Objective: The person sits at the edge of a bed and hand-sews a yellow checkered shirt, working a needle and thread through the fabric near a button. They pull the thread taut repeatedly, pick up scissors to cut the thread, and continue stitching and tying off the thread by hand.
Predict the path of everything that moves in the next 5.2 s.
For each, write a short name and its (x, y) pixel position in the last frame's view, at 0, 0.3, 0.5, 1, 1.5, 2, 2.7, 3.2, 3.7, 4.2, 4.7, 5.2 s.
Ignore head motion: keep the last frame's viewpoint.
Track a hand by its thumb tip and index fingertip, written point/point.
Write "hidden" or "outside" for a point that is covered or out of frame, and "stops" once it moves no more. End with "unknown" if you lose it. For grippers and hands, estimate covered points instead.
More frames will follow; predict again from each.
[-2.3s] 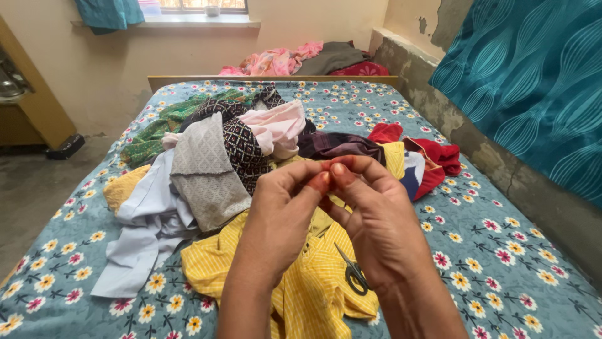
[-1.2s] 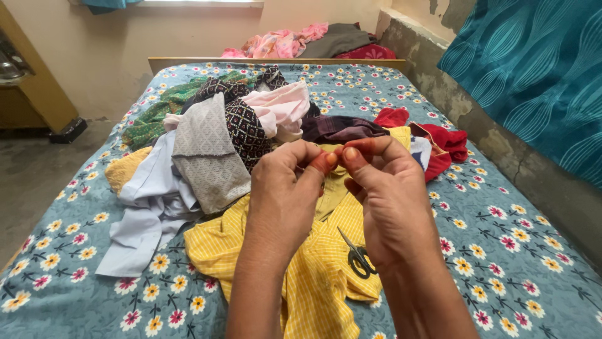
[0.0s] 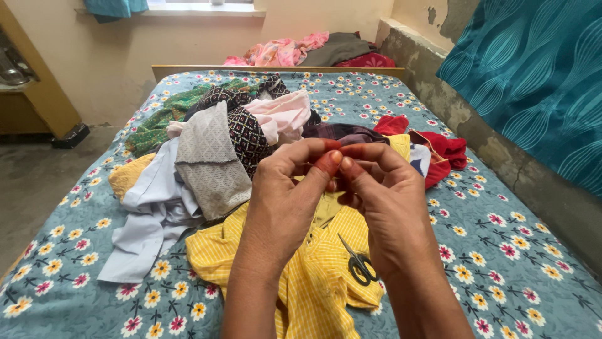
sewing needle with thread: (340, 156) (337, 169) (323, 168) (272, 157) (270, 157) (312, 165) (326, 168) (318, 162) (330, 174) (345, 178) (341, 173) (319, 162)
left hand: (336, 156)/(342, 151) (329, 164)/(333, 166) (318, 156)/(319, 158) (262, 135)/(263, 137) (257, 148)/(260, 150) (304, 154)/(306, 152) (325, 154)/(326, 154) (304, 154)/(303, 151) (328, 181)/(327, 180) (337, 185)/(339, 189) (334, 181)/(332, 182) (306, 154)/(309, 158)
right hand: (345, 160)/(343, 153) (333, 171)/(351, 155) (323, 183)/(327, 164) (319, 203)/(311, 210) (327, 191)/(325, 194) (317, 183)/(310, 188) (331, 180)/(324, 182) (346, 161)/(338, 160) (336, 164)/(335, 167) (356, 156)/(357, 151) (348, 164)/(347, 158) (357, 168)/(356, 165)

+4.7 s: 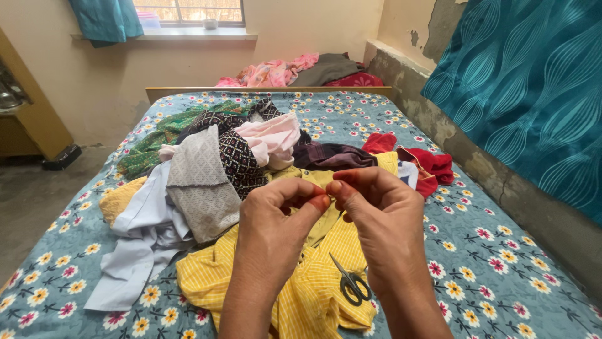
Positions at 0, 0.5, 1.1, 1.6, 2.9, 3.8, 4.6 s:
sewing needle with thread: (330, 193) (308, 183) (297, 190) (298, 194) (331, 197) (316, 200) (304, 205)
left hand: (323, 200)/(321, 201) (296, 175)/(299, 179) (274, 190)/(274, 201) (279, 192)/(281, 196) (330, 201)/(330, 198) (300, 203)/(292, 208) (296, 207)/(295, 211)
right hand: (336, 184)/(335, 178) (346, 187)/(344, 184) (352, 174)/(353, 176) (335, 181)/(337, 180) (335, 184)/(337, 185) (356, 178)/(359, 178) (332, 189)/(324, 190)

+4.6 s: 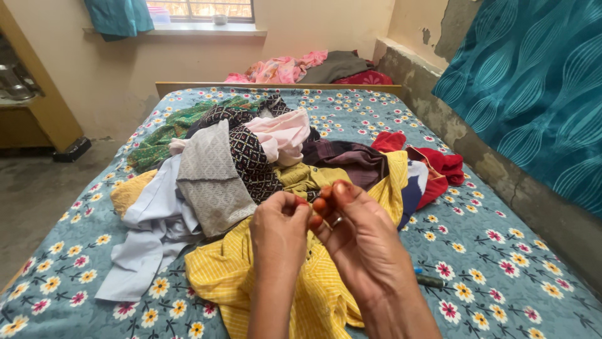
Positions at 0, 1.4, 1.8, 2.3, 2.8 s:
sewing needle with thread: (312, 202) (351, 194) (330, 190) (330, 192) (329, 197)
left hand: (305, 204)/(303, 208) (344, 191)/(346, 193) (323, 175)/(324, 181) (320, 175)/(323, 183) (321, 185)/(324, 188)
right hand: (342, 187)/(334, 187) (349, 195)/(374, 175) (344, 218)/(336, 214) (363, 216)/(360, 222) (360, 225)/(358, 228)

